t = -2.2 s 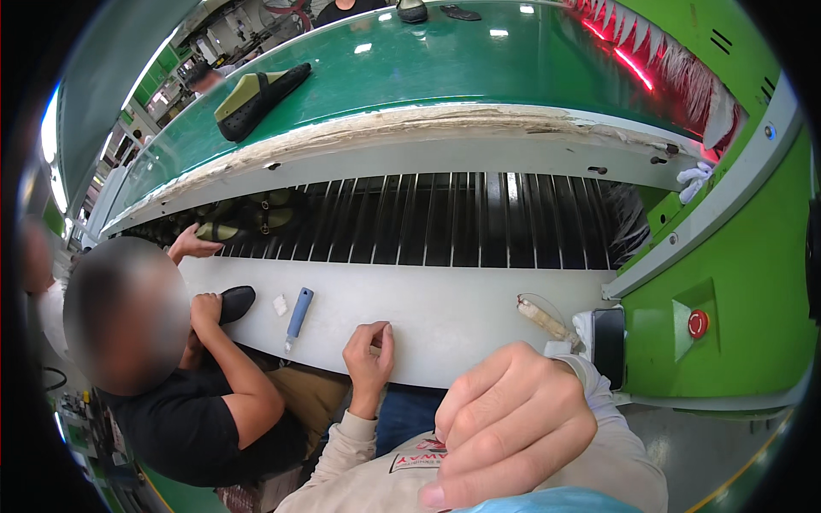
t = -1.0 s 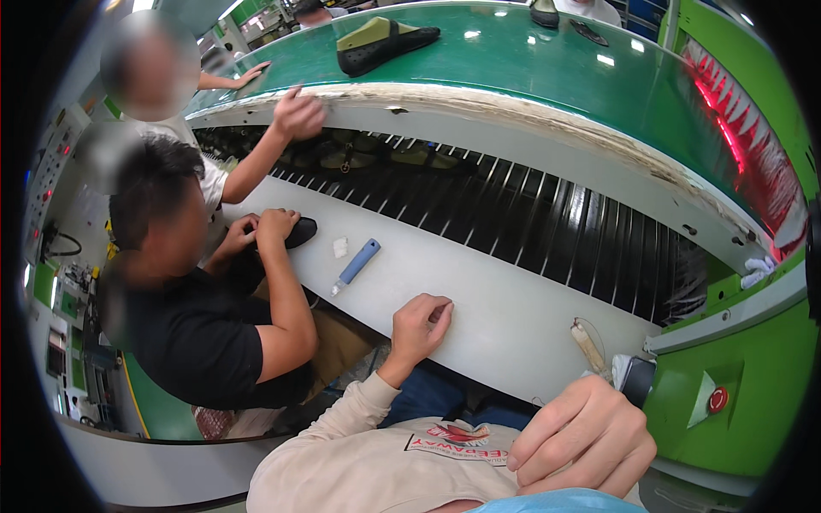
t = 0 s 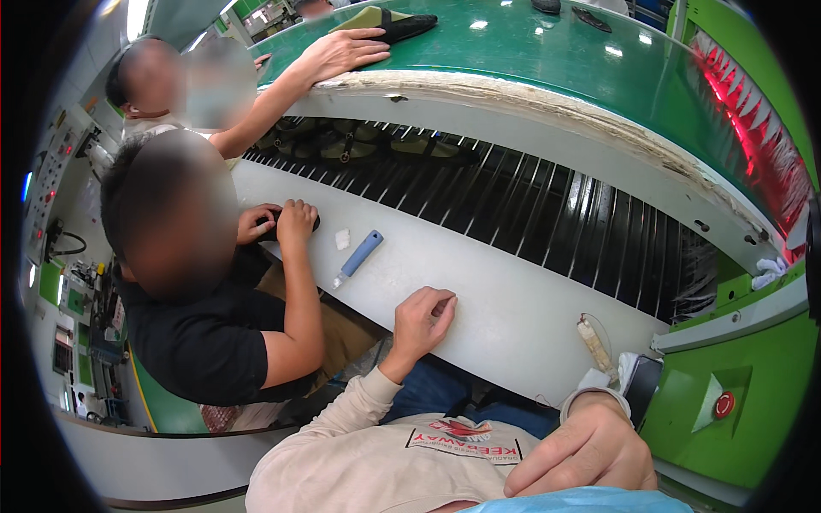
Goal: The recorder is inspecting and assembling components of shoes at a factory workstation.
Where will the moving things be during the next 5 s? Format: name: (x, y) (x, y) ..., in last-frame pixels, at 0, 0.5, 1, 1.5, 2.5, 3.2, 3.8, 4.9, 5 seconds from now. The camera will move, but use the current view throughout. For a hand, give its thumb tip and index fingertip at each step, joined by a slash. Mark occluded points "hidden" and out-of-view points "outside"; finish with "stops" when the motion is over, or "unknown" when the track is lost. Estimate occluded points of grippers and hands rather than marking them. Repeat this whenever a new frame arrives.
right hand: outside outside outside outside/(542, 506) outside outside outside outside outside/(546, 512)

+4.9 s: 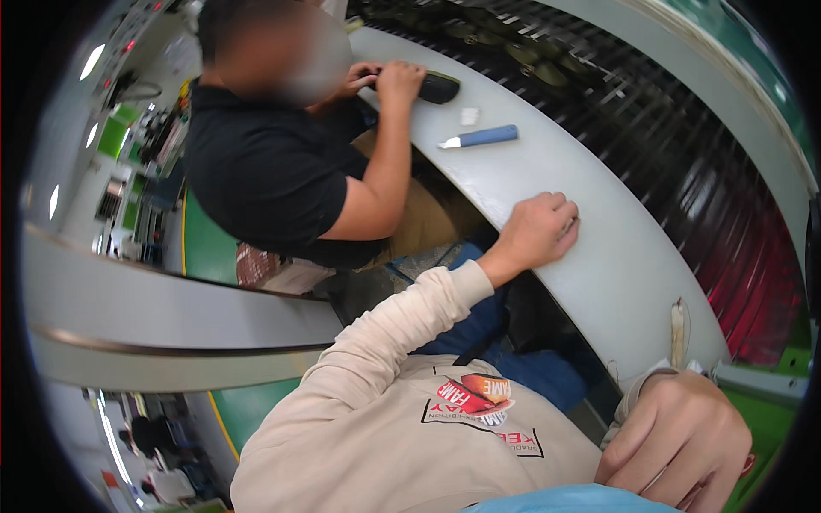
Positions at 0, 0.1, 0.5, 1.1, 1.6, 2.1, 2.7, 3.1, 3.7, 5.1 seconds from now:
right hand: outside/(674, 509) outside/(680, 503) outside/(666, 499) (659, 512)/(688, 489) (668, 510)/(697, 484) (659, 504)/(687, 483) (656, 504)/(688, 483) (659, 505)/(687, 482) (660, 499)/(690, 476) (669, 494)/(693, 472)

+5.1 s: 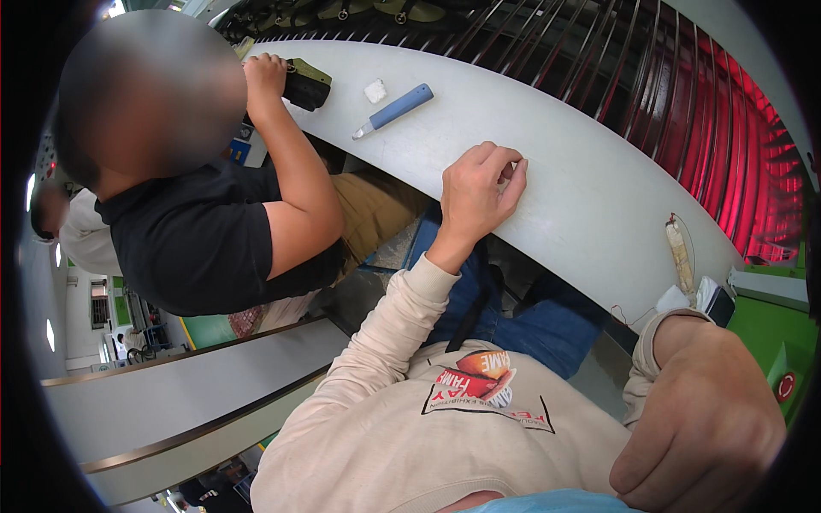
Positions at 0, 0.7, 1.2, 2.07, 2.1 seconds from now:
right hand: outside/(720, 467) (676, 509)/(720, 461) (690, 497)/(720, 459) stops

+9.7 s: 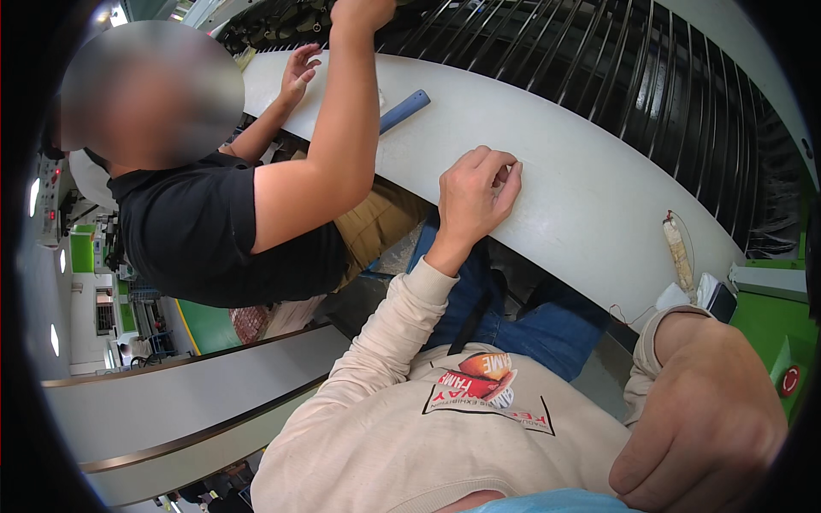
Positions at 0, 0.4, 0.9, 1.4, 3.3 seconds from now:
right hand: (684, 512)/(692, 493) (688, 507)/(692, 492) (684, 507)/(702, 483) outside/(709, 476) outside/(715, 473)

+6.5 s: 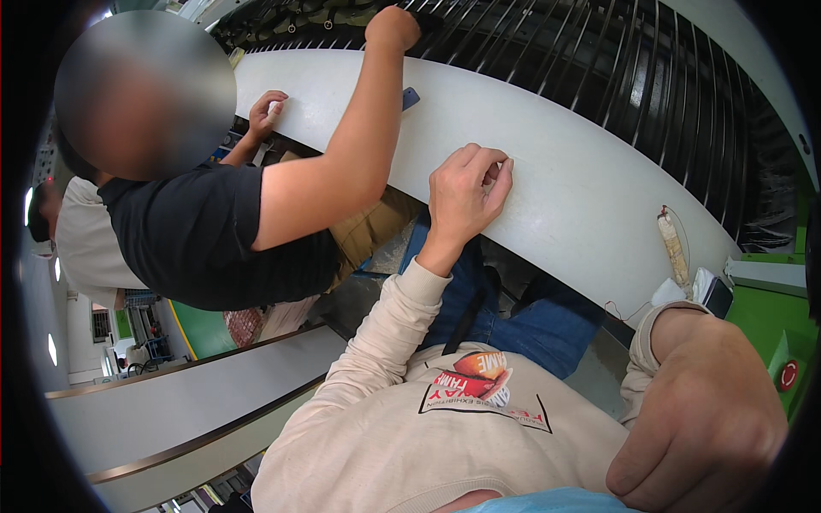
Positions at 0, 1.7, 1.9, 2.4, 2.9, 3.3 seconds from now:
right hand: (685, 511)/(704, 480) outside/(708, 483) outside/(704, 487) outside/(701, 495) outside/(696, 511) unknown

